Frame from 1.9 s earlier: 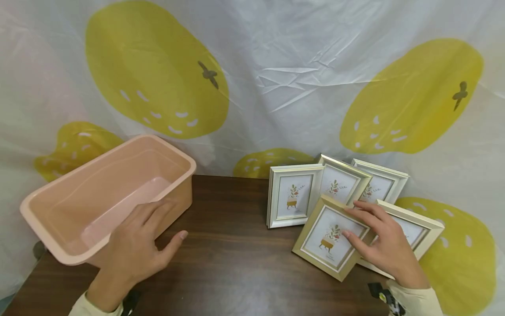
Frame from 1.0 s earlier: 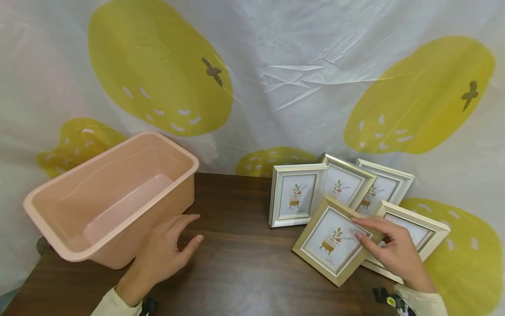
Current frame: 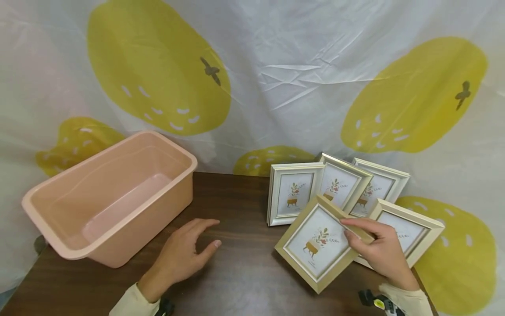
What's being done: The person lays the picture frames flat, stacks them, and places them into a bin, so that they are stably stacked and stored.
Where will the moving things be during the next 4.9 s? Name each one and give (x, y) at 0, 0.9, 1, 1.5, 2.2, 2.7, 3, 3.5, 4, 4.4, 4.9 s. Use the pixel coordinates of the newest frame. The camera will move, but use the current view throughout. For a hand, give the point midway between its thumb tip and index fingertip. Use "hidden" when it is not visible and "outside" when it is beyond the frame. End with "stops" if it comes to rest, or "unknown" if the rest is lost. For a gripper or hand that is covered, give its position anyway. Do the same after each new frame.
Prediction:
tan wooden picture frame: (319, 243) (290, 248) (288, 249) (282, 254) (279, 256) (280, 256) (280, 255) (281, 253) (281, 247) (281, 242) (277, 242)
left hand: (225, 227) (253, 231) (253, 231) (256, 232) (256, 231) (256, 236) (255, 236) (249, 239) (245, 240) (252, 244) (250, 241)
right hand: (342, 224) (318, 228) (317, 230) (314, 232) (311, 231) (310, 232) (310, 230) (310, 229) (312, 227) (315, 227) (309, 230)

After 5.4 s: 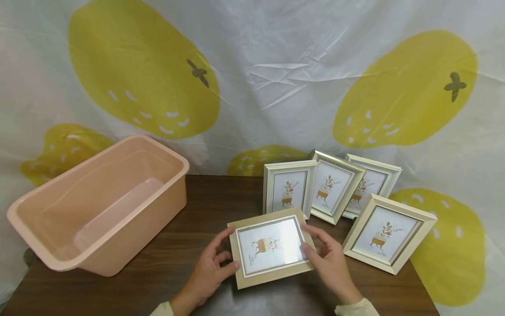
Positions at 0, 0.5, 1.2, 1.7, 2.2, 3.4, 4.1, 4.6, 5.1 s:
tan wooden picture frame: (271, 247) (275, 252) (275, 256) stops
right hand: (302, 231) (305, 238) (302, 243) (302, 244) (301, 246) (305, 233) (338, 219) (374, 210) (398, 210)

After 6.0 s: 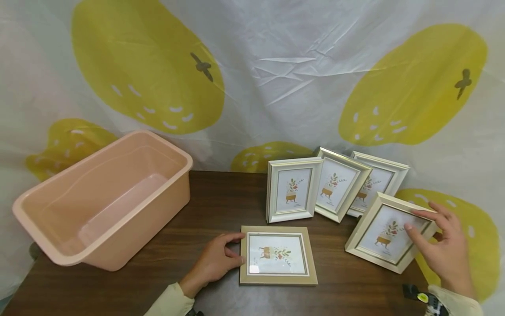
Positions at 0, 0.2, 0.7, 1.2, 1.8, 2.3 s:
cream picture frame: (391, 233) (387, 233) (379, 235) (373, 234) (372, 235) (368, 238)
right hand: (404, 215) (401, 217) (398, 220) stops

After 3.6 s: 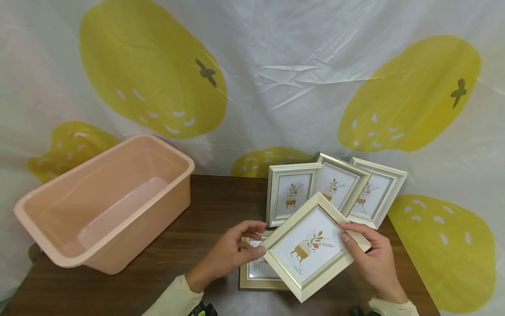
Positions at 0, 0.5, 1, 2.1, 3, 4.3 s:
cream picture frame: (311, 247) (302, 257) (302, 258) (295, 256) (295, 247) (290, 256)
left hand: (268, 232) (273, 234) (275, 237) (259, 243) stops
right hand: (339, 227) (332, 234) (332, 235) (323, 231) (324, 229) (319, 236)

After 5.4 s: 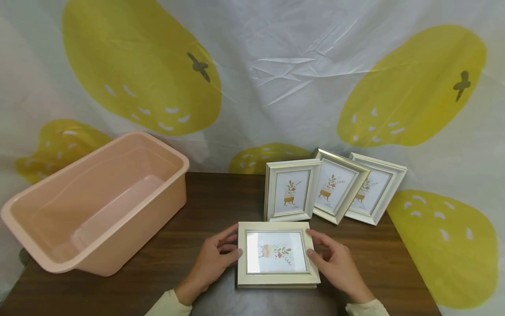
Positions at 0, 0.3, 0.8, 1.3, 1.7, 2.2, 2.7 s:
right hand: (306, 236) (306, 236) (305, 239) (306, 240) (307, 238) (314, 221) (313, 203)

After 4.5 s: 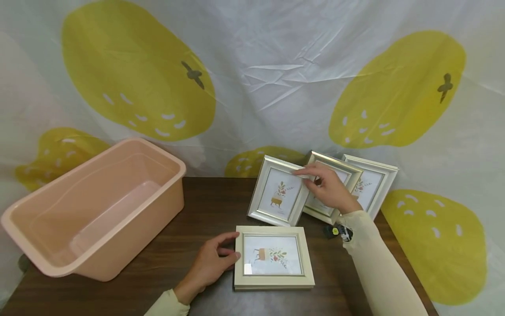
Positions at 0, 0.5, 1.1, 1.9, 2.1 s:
left hand: (244, 239) (244, 239) (244, 239) (242, 236) (236, 228)
right hand: (299, 176) (297, 176) (303, 176) (316, 183) (317, 188)

